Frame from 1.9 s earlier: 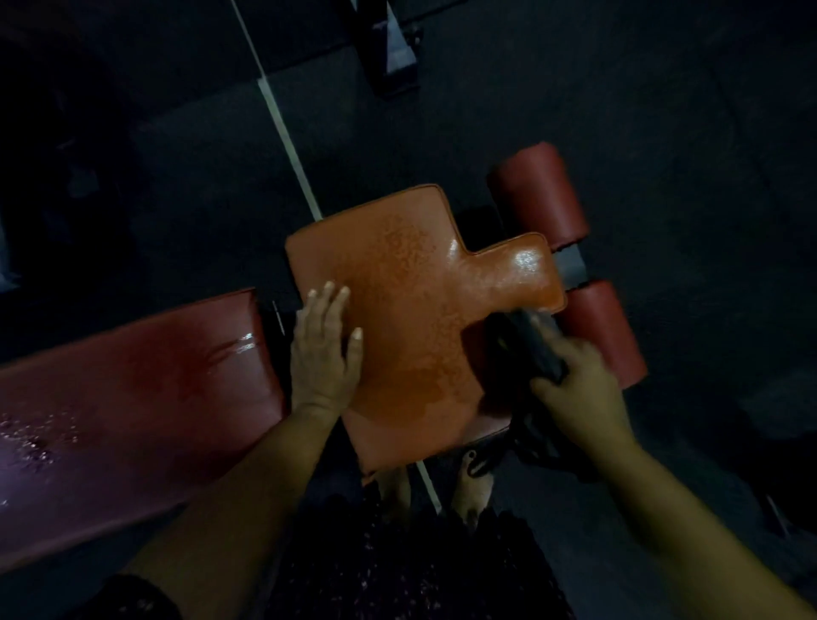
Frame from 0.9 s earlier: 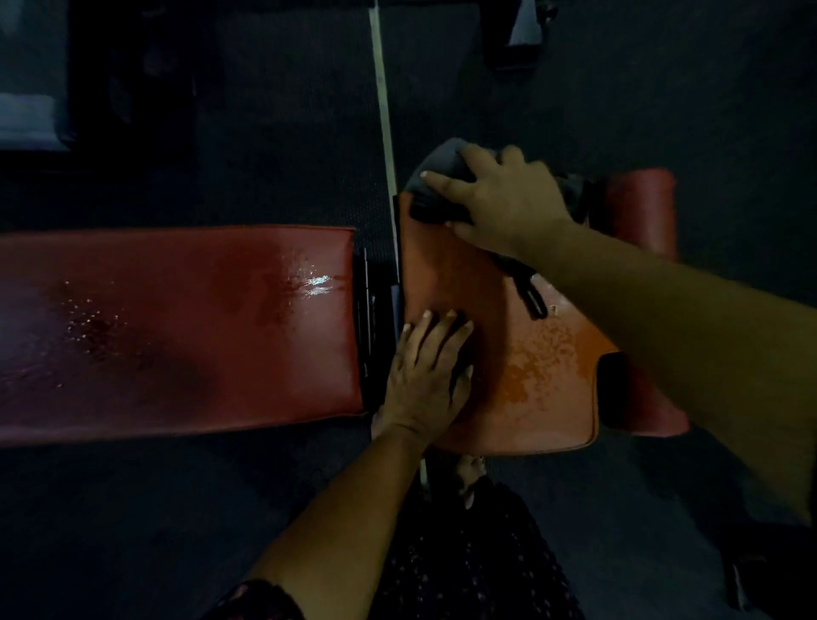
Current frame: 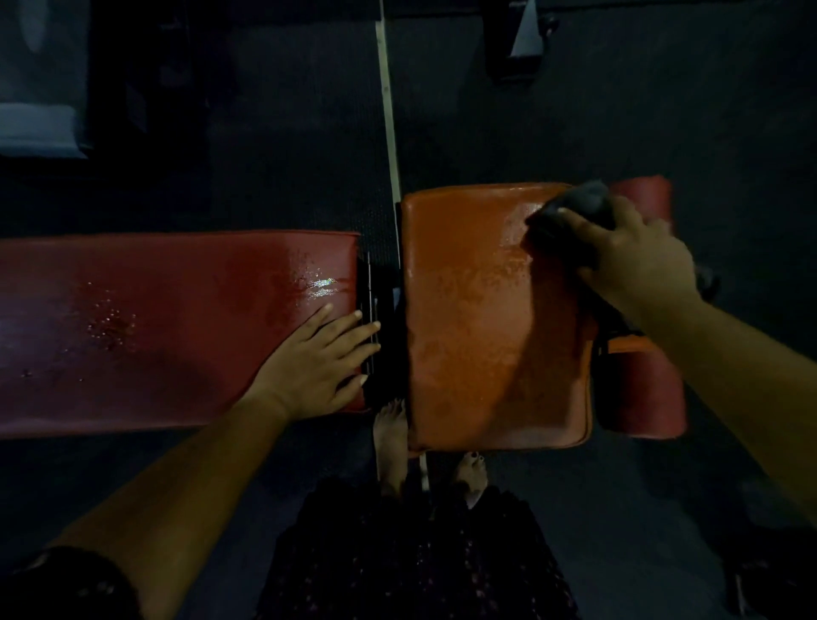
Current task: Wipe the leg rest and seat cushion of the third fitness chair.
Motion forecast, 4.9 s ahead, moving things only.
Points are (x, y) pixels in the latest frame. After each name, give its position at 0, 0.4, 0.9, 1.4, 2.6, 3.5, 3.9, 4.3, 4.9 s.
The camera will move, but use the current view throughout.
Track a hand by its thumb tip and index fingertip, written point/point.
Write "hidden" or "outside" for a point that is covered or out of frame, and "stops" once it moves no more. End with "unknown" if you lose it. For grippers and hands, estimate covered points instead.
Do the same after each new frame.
dark gray cleaning cloth with yellow lining: (581, 228) (482, 274) (470, 310) (569, 328) (561, 410) (567, 420) (519, 459) (450, 459) (573, 449)
left hand: (361, 372)/(368, 338) (359, 368)/(361, 341) (354, 367)/(359, 340) (355, 371)/(354, 341) (338, 413)/(326, 342) (341, 402)/(334, 343) (341, 399)/(334, 342) (340, 402)/(334, 343) (440, 379)/(453, 338)
right hand: (578, 269)/(569, 209) (458, 296)/(458, 234) (471, 334)/(439, 292) (536, 358)/(549, 296) (539, 430)/(548, 370) (570, 448)/(560, 391) (491, 482)/(516, 425) (404, 495)/(398, 454) (575, 489)/(570, 431)

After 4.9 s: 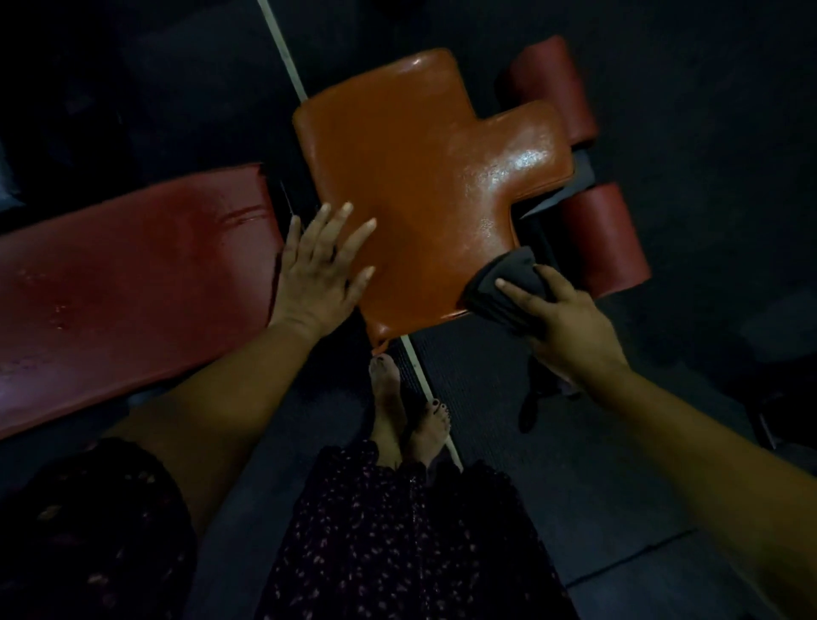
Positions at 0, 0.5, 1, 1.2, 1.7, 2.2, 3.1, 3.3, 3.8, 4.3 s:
dark gray cleaning cloth with yellow lining: (513, 291) (531, 254) (530, 264) (537, 293) (524, 304) (481, 320) (411, 333) (393, 345) (370, 378) (385, 330)
left hand: (367, 262)/(364, 217) (455, 203)/(452, 158) (448, 200)/(452, 158) (446, 204)/(452, 160) (445, 201)/(452, 155) (448, 205)/(455, 162) (440, 227)/(448, 178) (432, 236)/(443, 189) (368, 260)/(388, 227) (273, 302)/(282, 264)
right hand: (527, 328)/(504, 274) (530, 246)/(531, 213) (531, 258)/(533, 216) (536, 298)/(541, 255) (516, 308)/(558, 260) (468, 314)/(545, 285) (418, 313)/(480, 323) (398, 338)/(468, 335) (337, 400)/(338, 364) (373, 364)/(371, 341)

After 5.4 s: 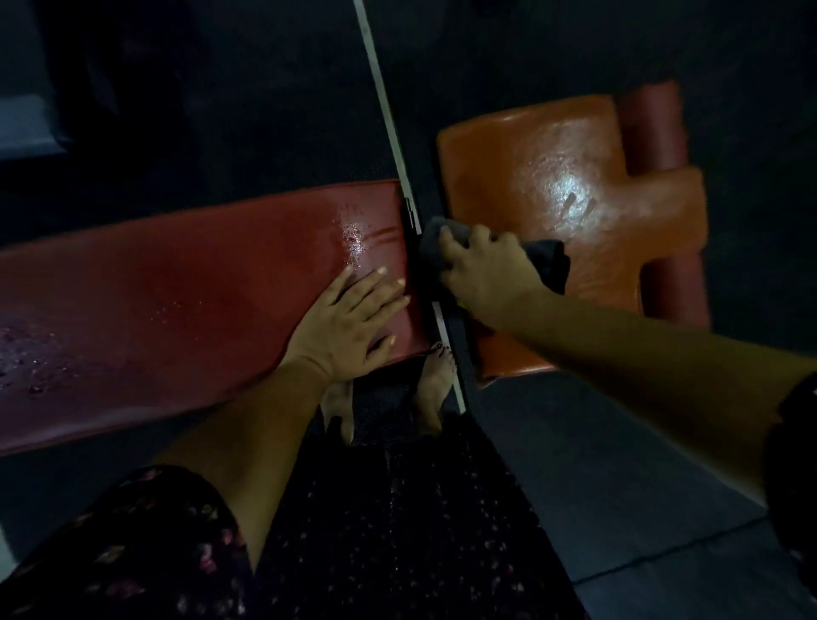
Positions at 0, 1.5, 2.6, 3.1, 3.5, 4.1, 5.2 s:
dark gray cleaning cloth with yellow lining: (466, 253) (499, 106) (624, 183) (674, 162) (705, 186) (700, 228) (650, 311)
left hand: (392, 328)/(401, 287) (416, 268)/(405, 240) (415, 263)/(391, 212) (415, 265)/(392, 214) (427, 260)/(406, 208) (598, 244)/(600, 198) (583, 255)/(597, 206)
right hand: (460, 282)/(443, 262) (458, 135)/(486, 92) (621, 163)/(633, 113) (673, 186)/(658, 142) (694, 190)/(699, 143) (702, 227)/(728, 181) (642, 325)/(657, 271)

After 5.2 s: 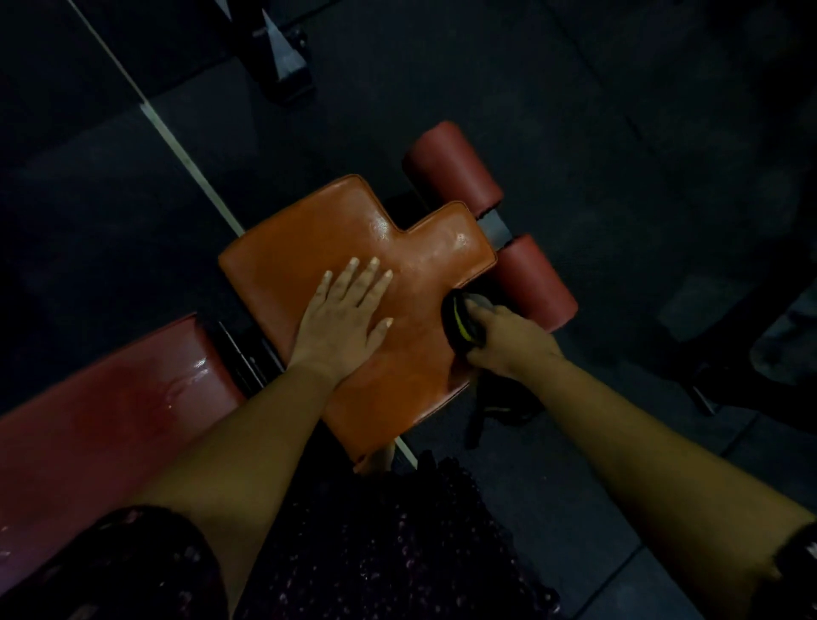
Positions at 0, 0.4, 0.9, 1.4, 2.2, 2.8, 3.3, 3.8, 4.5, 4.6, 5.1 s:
dark gray cleaning cloth with yellow lining: (475, 335) (473, 343) (233, 435) (184, 356) (213, 460) (158, 383) (222, 512) (84, 397) (143, 538) (124, 551) (10, 420)
left hand: (387, 314)/(382, 266) (344, 322)/(344, 276) (41, 499)/(30, 450) (13, 534)/outside (14, 531)/outside (9, 534)/outside (13, 535)/outside (10, 533)/outside outside outside outside
right hand: (471, 351)/(469, 296) (468, 368)/(455, 311) (257, 485)/(199, 433) (178, 366)/(158, 310) (245, 505)/(195, 456) (162, 394)/(114, 344) (247, 574)/(191, 529) (85, 408)/(33, 366) (195, 594)/(114, 569) (183, 601)/(102, 595) (18, 440)/outside

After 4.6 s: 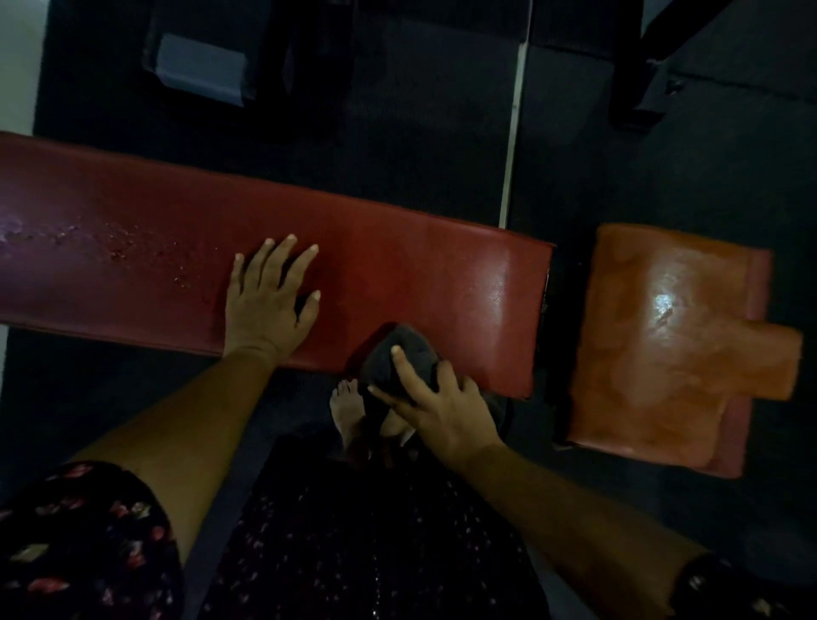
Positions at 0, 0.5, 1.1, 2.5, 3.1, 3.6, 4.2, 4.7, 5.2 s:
dark gray cleaning cloth with yellow lining: (406, 364) (434, 225) (363, 339) (252, 370) (282, 195) (186, 360) (194, 179) (111, 342) (128, 177)
left hand: (312, 291)/(307, 247) (305, 291)/(300, 248) (293, 295)/(285, 245) (164, 288)/(137, 259) (87, 281)/(41, 261) (87, 283)/(48, 263) (58, 280)/(14, 255) (28, 283)/(9, 260) outside
right hand: (416, 431)/(381, 380) (426, 241)/(413, 185) (382, 413)/(343, 365) (246, 388)/(246, 389) (272, 207)/(243, 158) (203, 416)/(176, 392) (194, 188)/(157, 142) (130, 372)/(116, 363) (145, 196)/(95, 168)

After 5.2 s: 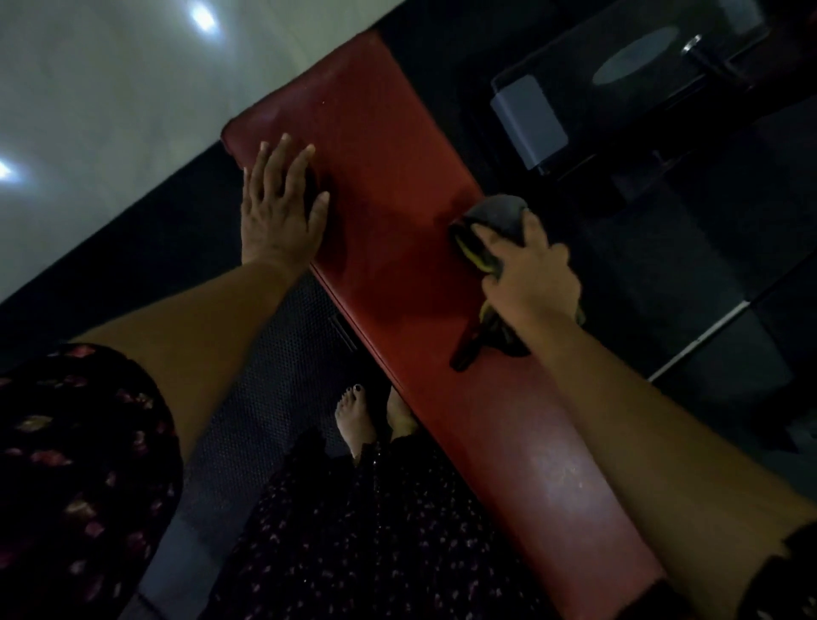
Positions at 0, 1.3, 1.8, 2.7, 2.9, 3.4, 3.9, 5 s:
dark gray cleaning cloth with yellow lining: (495, 249) (485, 186) (392, 192) (438, 96) (335, 119) (320, 108) (316, 60) (228, 62)
left hand: (322, 191)/(301, 144) (327, 178)/(307, 139) (417, 301)/(383, 264) (391, 264)/(360, 213) (392, 267)/(369, 216) (345, 237)/(319, 192) (342, 193)/(311, 154) (333, 144)/(293, 119)
right hand: (492, 271)/(479, 221) (481, 199)/(474, 149) (407, 227)/(360, 207) (450, 133)/(406, 97) (352, 151)/(303, 143) (353, 137)/(298, 119) (324, 94)/(276, 73) (250, 76)/(196, 61)

